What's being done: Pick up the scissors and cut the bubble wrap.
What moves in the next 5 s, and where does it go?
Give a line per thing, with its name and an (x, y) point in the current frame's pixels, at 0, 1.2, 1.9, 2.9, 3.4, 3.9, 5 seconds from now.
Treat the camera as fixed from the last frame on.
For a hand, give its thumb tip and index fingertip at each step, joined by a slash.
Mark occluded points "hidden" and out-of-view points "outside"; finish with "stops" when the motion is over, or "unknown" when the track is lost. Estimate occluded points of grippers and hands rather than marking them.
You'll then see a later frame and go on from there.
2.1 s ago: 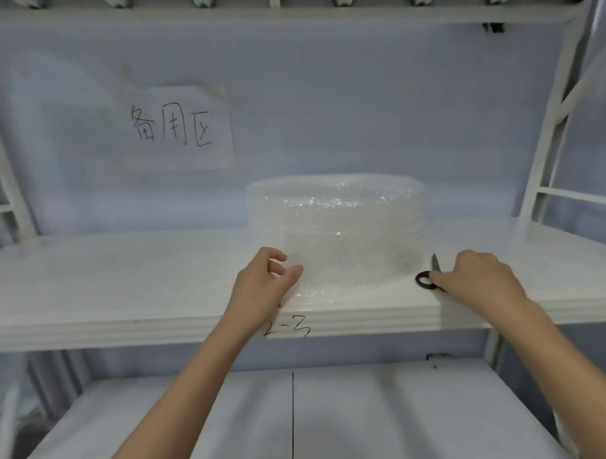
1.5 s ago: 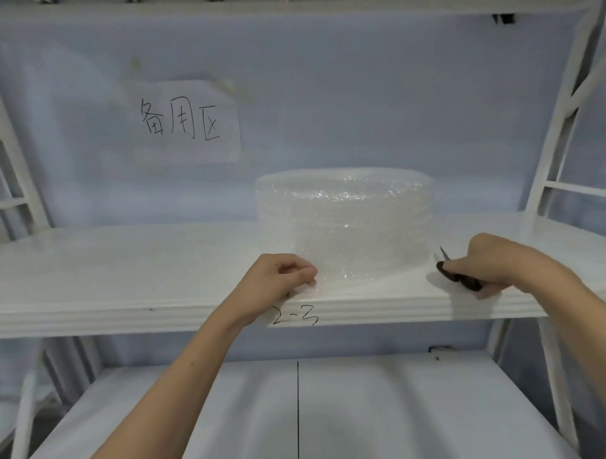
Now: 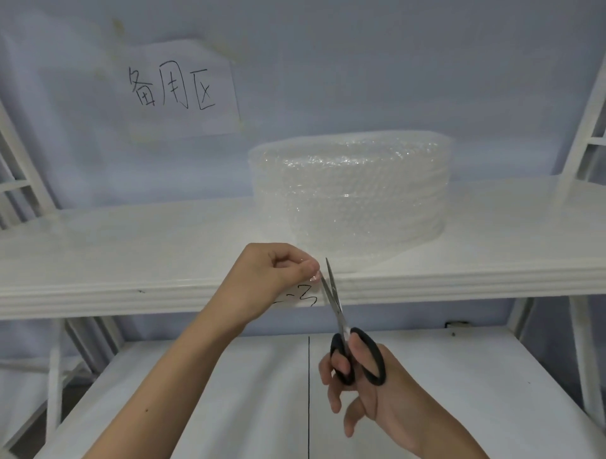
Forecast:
black-handled scissors: (345, 329) (330, 290) (325, 287) (324, 260) (320, 261) (323, 253) (309, 221)
small strip of bubble wrap: hidden hidden hidden (309, 282) (308, 269) (313, 273) (308, 282)
left hand: (315, 263)/(317, 269) (314, 280)/(316, 288) (307, 241)/(311, 263) (319, 254)/(319, 275) (299, 215)/(306, 247) (308, 233)/(312, 250) (301, 241)/(311, 258)
right hand: (344, 341)/(344, 378) (322, 295)/(338, 333) (316, 294)/(327, 335) (316, 265)/(318, 304) (315, 271)/(319, 306) (314, 257)/(319, 297) (300, 224)/(313, 263)

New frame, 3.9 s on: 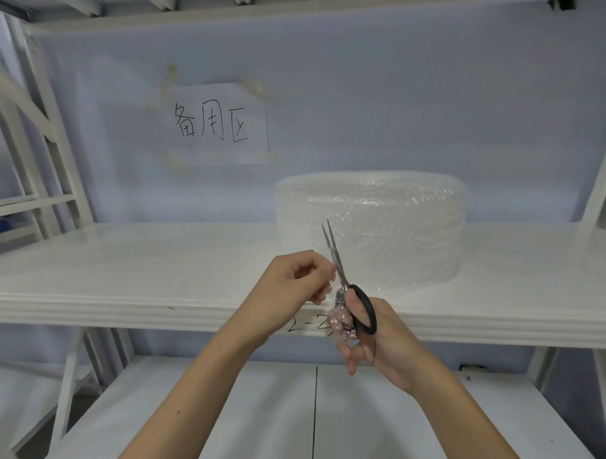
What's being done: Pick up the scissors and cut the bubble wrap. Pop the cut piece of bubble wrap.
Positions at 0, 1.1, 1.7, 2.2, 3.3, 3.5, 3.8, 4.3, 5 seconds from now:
black-handled scissors: (346, 288) (336, 257) (445, 235) (497, 241) (474, 276) (470, 282) stops
small strip of bubble wrap: (334, 305) (329, 313) (303, 274) (300, 280) (292, 277) (289, 273) (264, 263) (252, 264) (246, 264)
left hand: (331, 267)/(334, 283) (324, 273)/(333, 291) (299, 251)/(307, 263) (295, 257)/(309, 263) (285, 255)/(300, 255) (284, 248)/(292, 247) (257, 247)/(258, 251) (234, 236)/(248, 246) (235, 244)/(239, 249)
right hand: (337, 291)/(340, 329) (327, 260)/(335, 296) (420, 235)/(407, 258) (473, 238)/(466, 270) (442, 250)/(457, 277) (317, 254)/(317, 277) (261, 245)/(260, 238) (244, 250)/(246, 252) (240, 252)/(242, 244)

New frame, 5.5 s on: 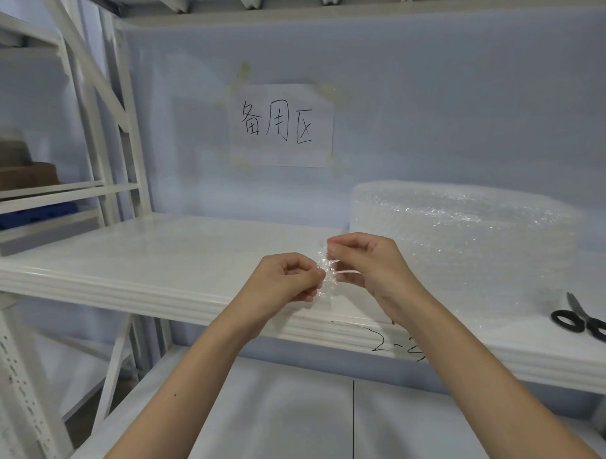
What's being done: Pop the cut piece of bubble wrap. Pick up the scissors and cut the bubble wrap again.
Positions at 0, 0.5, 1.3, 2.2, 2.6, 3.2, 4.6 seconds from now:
black-handled scissors: (581, 319) (581, 319) hidden (580, 316) outside (535, 401) (467, 363)
small strip of bubble wrap: (326, 271) (277, 263) (267, 267) stops
left hand: (321, 272)/(321, 278) (255, 250)/(266, 249) (243, 245)/(258, 243) (457, 302)/(457, 303) (452, 313)/(455, 322) (453, 319)/(449, 327) (457, 336)/(460, 340)
right hand: (329, 247)/(326, 244) (286, 247)/(286, 248) (277, 241)/(283, 248) (578, 318)/outside outside (544, 408)/outside (474, 375)/(483, 412)

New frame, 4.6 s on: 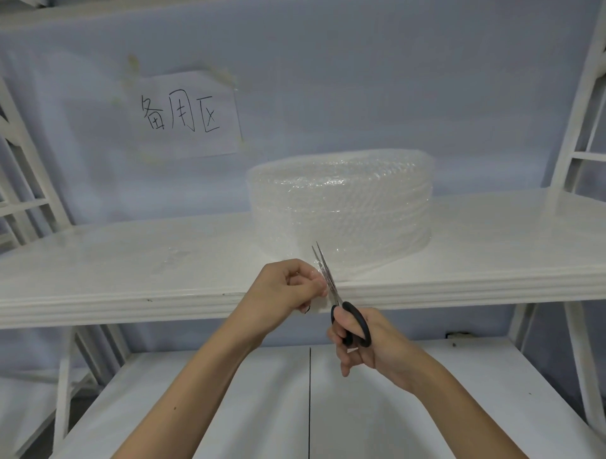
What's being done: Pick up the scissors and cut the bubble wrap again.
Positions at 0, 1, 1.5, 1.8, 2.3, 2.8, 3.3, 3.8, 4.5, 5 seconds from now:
black-handled scissors: (339, 305) (336, 305) (334, 304) (328, 299) (327, 281) (328, 284) (331, 288) (339, 306) (320, 264) (315, 253)
small strip of bubble wrap: hidden hidden hidden hidden (314, 293) (307, 263) (313, 269) (319, 270) (312, 272) (313, 276)
left hand: (322, 283)/(321, 286) (320, 261)/(321, 285) (318, 272)/(325, 290) (316, 274)/(322, 291) (320, 281)/(321, 299) (305, 229)/(309, 260) (310, 246)/(316, 265) (311, 244)/(317, 266) (313, 251)/(314, 270) (318, 259)/(321, 278)
right hand: (327, 312)/(339, 340) (326, 309)/(340, 342) (325, 306)/(338, 339) (319, 306)/(334, 334) (313, 283)/(321, 314) (318, 288)/(333, 318) (325, 295)/(336, 324) (334, 315)/(343, 344) (310, 266)/(324, 302) (310, 258)/(322, 290)

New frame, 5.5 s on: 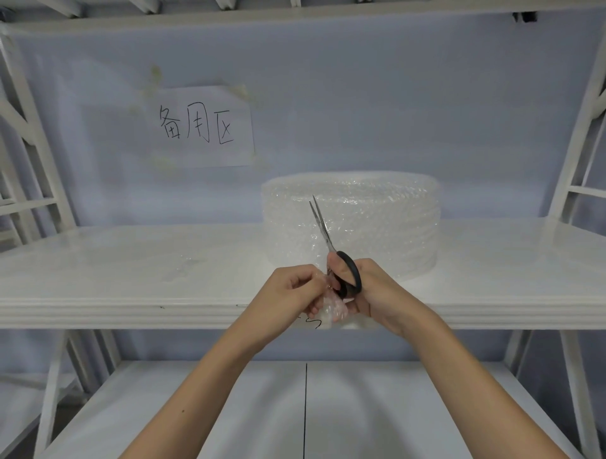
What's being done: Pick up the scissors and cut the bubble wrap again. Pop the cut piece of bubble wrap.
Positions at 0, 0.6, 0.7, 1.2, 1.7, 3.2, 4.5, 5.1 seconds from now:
black-handled scissors: (334, 254) (407, 216) (441, 224) (455, 243) (448, 269) (457, 276) stops
small strip of bubble wrap: (330, 302) (298, 292) (299, 292) (303, 295) (300, 292) (251, 279) (250, 280) (241, 279)
left hand: (324, 278)/(330, 298) (296, 270)/(302, 290) (296, 270)/(302, 290) (302, 271)/(308, 290) (299, 271)/(305, 288) (244, 263)/(256, 249) (251, 260)/(255, 253) (240, 250)/(248, 253)
right hand: (322, 252)/(330, 290) (376, 219)/(370, 234) (406, 224)/(400, 245) (430, 235)/(437, 272) (431, 267)/(453, 285) (248, 266)/(245, 272) (244, 270)/(247, 277) (238, 283)/(239, 289)

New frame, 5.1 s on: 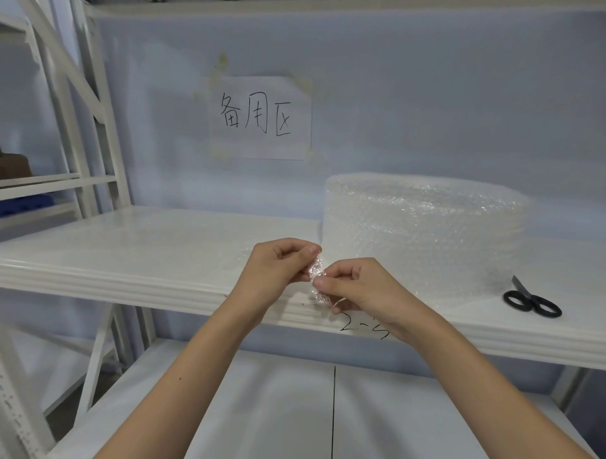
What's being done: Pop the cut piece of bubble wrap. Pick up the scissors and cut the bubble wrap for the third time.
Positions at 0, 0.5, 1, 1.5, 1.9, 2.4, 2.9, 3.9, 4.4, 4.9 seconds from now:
black-handled scissors: (530, 300) (530, 300) (530, 300) (530, 300) (530, 300) (530, 300) (530, 300) (517, 296) (525, 309) (583, 316)
small strip of bubble wrap: (318, 279) (319, 275) (314, 270) (275, 246) (263, 248) (257, 255) (261, 249) (263, 260) stops
left hand: (315, 248)/(321, 252) (315, 250)/(318, 240) (316, 264)/(314, 244) (273, 253)/(274, 255) (256, 250)/(256, 247) (252, 260)/(255, 266) (250, 257)/(255, 263) (405, 281)/(405, 286) (430, 294)/(435, 302) (431, 307)/(433, 311)
right hand: (313, 283)/(312, 288) (318, 252)/(315, 272) (316, 243)/(313, 247) (280, 228)/(279, 232) (263, 232)/(265, 233) (259, 247)/(267, 251) (266, 238)/(271, 246) (523, 295)/(557, 325) (539, 317)/(573, 317) outside/(605, 361)

